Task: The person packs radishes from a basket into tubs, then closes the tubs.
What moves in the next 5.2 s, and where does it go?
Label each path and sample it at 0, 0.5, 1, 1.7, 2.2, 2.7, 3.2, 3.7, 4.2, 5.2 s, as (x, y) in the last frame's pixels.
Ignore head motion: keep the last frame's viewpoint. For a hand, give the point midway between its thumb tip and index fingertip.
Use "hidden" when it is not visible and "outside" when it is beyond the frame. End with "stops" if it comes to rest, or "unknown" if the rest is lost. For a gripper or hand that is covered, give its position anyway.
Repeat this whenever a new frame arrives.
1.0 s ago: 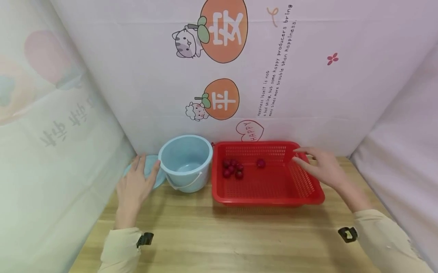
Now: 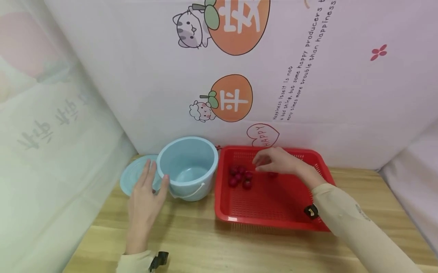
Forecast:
small red radish: (241, 170) (241, 170) (241, 170) (243, 169) (242, 170) (241, 171) (236, 166) (234, 162) (234, 158) (233, 149)
right hand: (259, 168) (249, 166) (245, 169) (245, 173) (244, 175) (244, 173) (240, 166) (238, 163) (239, 159) (238, 150)

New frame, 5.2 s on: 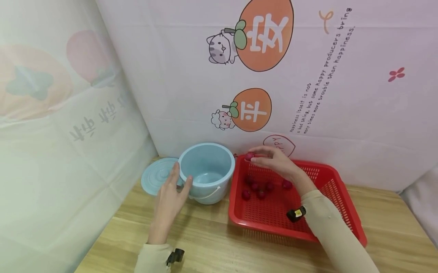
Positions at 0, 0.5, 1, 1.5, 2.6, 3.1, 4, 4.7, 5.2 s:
small red radish: (250, 156) (243, 155) (235, 154) (232, 150) (218, 153) (219, 154) (214, 159) (212, 163) (212, 166)
right hand: (254, 157) (248, 156) (241, 154) (236, 150) (224, 153) (223, 154) (219, 160) (217, 162) (216, 166)

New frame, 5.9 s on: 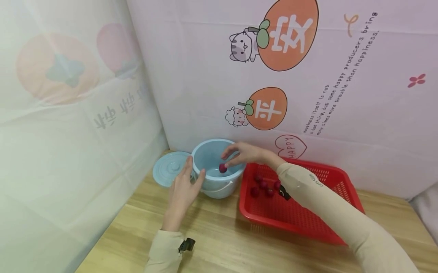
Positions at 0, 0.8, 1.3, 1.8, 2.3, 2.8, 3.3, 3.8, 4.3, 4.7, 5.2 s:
small red radish: (222, 168) (227, 172) (229, 175) stops
right hand: (228, 163) (228, 163) (229, 161) (230, 160) (232, 156) (233, 158) (233, 158) (237, 157) (253, 150) (261, 155) (268, 158)

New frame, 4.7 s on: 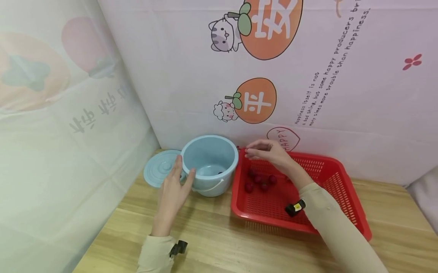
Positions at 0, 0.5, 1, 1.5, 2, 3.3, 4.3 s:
right hand: (252, 151) (260, 154) (266, 164) (269, 172) (268, 179) (268, 189) (268, 190)

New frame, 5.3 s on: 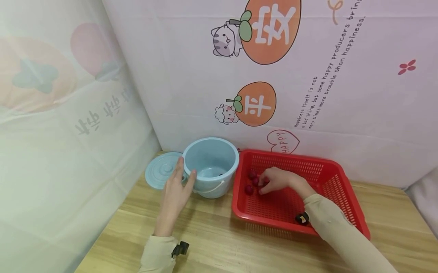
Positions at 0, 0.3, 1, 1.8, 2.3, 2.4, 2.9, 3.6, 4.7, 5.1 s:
pair of red radishes: (263, 183) (260, 180) (253, 168) (247, 159) (242, 158) (241, 157) (230, 154) (221, 160) (218, 162) (217, 163)
right hand: (264, 191) (261, 188) (256, 169) (249, 161) (245, 158) (243, 157) (234, 156) (224, 162) (219, 167) (219, 167)

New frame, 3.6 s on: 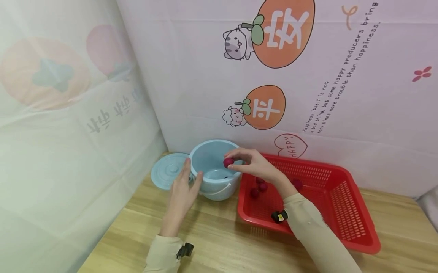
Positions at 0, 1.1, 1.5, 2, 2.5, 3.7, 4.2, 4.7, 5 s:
pair of red radishes: (229, 162) (225, 164) (224, 165) (225, 167) (223, 169) stops
right hand: (232, 164) (227, 170) (226, 170) (226, 171) (224, 171) (225, 169) (228, 166) (228, 164) (231, 163)

